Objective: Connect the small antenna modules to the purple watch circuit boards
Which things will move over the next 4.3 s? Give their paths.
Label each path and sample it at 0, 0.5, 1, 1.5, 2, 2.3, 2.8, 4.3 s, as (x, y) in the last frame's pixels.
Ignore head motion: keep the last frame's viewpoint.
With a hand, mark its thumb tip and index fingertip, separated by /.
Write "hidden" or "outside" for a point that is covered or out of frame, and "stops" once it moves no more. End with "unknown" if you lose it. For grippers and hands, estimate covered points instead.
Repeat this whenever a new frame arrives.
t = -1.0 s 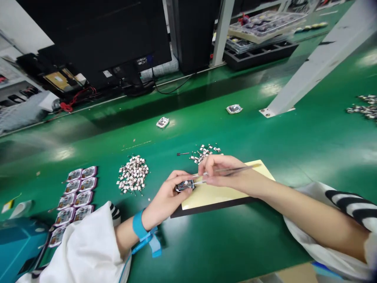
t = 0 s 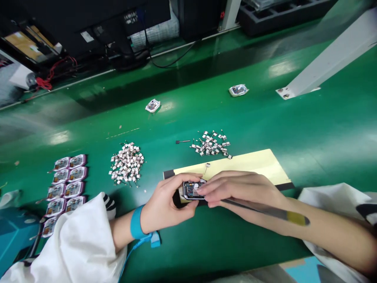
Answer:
metal tweezers with white tips: (253, 207) (264, 211) (254, 200) (245, 194) (250, 191) (248, 188) (249, 199) (251, 194)
left hand: (194, 202)/(200, 182) (201, 207)/(191, 204) (199, 210)/(189, 204) (196, 207)/(185, 203) (196, 207)/(187, 204) (197, 207)/(191, 202) (200, 211)/(189, 198) (198, 211)/(190, 196)
right hand: (214, 204)/(208, 206) (221, 214)/(218, 211) (215, 207)/(215, 206) (209, 209)/(212, 200) (213, 208)/(215, 200) (210, 200)/(214, 198) (220, 208)/(213, 207) (215, 207)/(213, 205)

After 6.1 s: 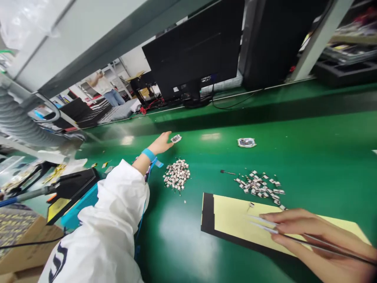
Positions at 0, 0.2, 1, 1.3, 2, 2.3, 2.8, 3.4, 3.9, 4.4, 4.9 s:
metal tweezers with white tips: (312, 242) (323, 245) (321, 247) (313, 243) (313, 244) (331, 246) (311, 247) (311, 249) (318, 251) (315, 260) (315, 255)
white watch case with circuit board: (176, 138) (173, 139) (236, 213) (237, 215) (235, 217) (238, 216) (241, 220) (241, 221) (240, 219) (241, 222) (242, 224)
left hand: (174, 143)/(174, 133) (177, 141)/(174, 135) (232, 225)/(237, 201) (235, 226)/(240, 206) (237, 230)/(240, 221) (235, 228)/(233, 225) (239, 236)/(234, 232) (239, 239)/(233, 237) (241, 241)/(237, 230) (243, 242)/(238, 228) (244, 244)/(238, 225)
right hand: (274, 230)/(281, 232) (272, 234)/(278, 236) (268, 238)/(272, 232) (262, 235)/(266, 229) (264, 244)/(267, 238) (272, 242)/(279, 234) (261, 242)/(263, 234) (262, 245)/(265, 239) (266, 247)/(272, 241) (275, 252)/(263, 243) (277, 251)/(264, 243)

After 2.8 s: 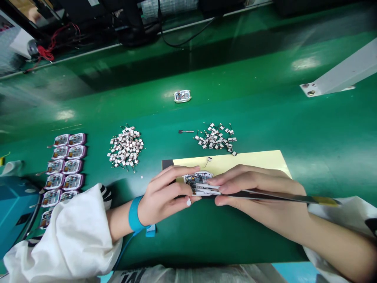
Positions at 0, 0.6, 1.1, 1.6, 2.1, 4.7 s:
metal tweezers with white tips: (265, 195) (265, 198) (273, 200) (273, 215) (275, 212) hidden
left hand: (196, 201)/(192, 197) (197, 201)/(192, 202) (198, 205)/(195, 195) (201, 206)/(195, 193) (201, 207)/(196, 190) (128, 120)/(134, 103)
right hand: (217, 203)/(220, 197) (219, 205)/(222, 202) (223, 206)/(229, 204) (232, 213)/(221, 211) (235, 215)/(222, 213) unknown

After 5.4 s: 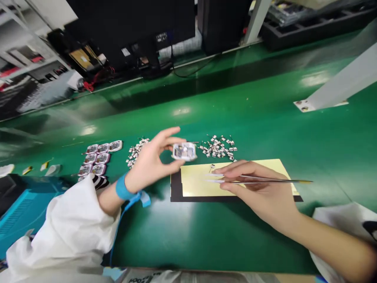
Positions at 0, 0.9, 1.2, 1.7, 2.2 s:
metal tweezers with white tips: (259, 181) (255, 209) (247, 184) (246, 181) (248, 186)
white watch case with circuit board: (184, 151) (198, 177) stops
left hand: (183, 159)/(180, 128) (198, 190)/(199, 188) (199, 193)/(196, 191) (199, 195)/(193, 191) (197, 195)/(198, 192)
right hand: (220, 183)/(227, 179) (222, 204)/(214, 202) (215, 193)/(215, 183) (216, 190)/(218, 181) (214, 194)/(219, 186)

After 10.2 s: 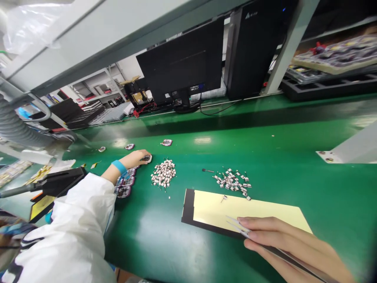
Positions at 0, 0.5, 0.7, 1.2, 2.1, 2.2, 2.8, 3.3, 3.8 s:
metal tweezers with white tips: (280, 253) (286, 257) (293, 257) (292, 258) (285, 259) (289, 249) (211, 163) (279, 126) (270, 130)
white watch case with circuit board: (147, 158) (218, 143) (212, 138) (204, 140) (195, 141) stops
purple watch case with circuit board: (135, 165) (135, 165) (135, 165) (136, 164) (137, 162) (138, 157) (193, 177) (262, 135) (256, 138)
left hand: (150, 162)/(152, 157) (220, 147)/(218, 142) (216, 142)/(214, 138) (205, 139)/(203, 134) (144, 163)/(141, 161) (147, 161)/(145, 157) (202, 183)/(202, 164) (196, 224)/(206, 221) (195, 222)/(204, 218)
right hand: (252, 245)/(249, 240) (250, 247)/(246, 244) (254, 250)/(251, 246) (253, 245)/(247, 243) (247, 246)/(244, 243) (251, 235)/(250, 234) (196, 174)/(200, 175) (267, 132)/(270, 134) (259, 135)/(267, 140)

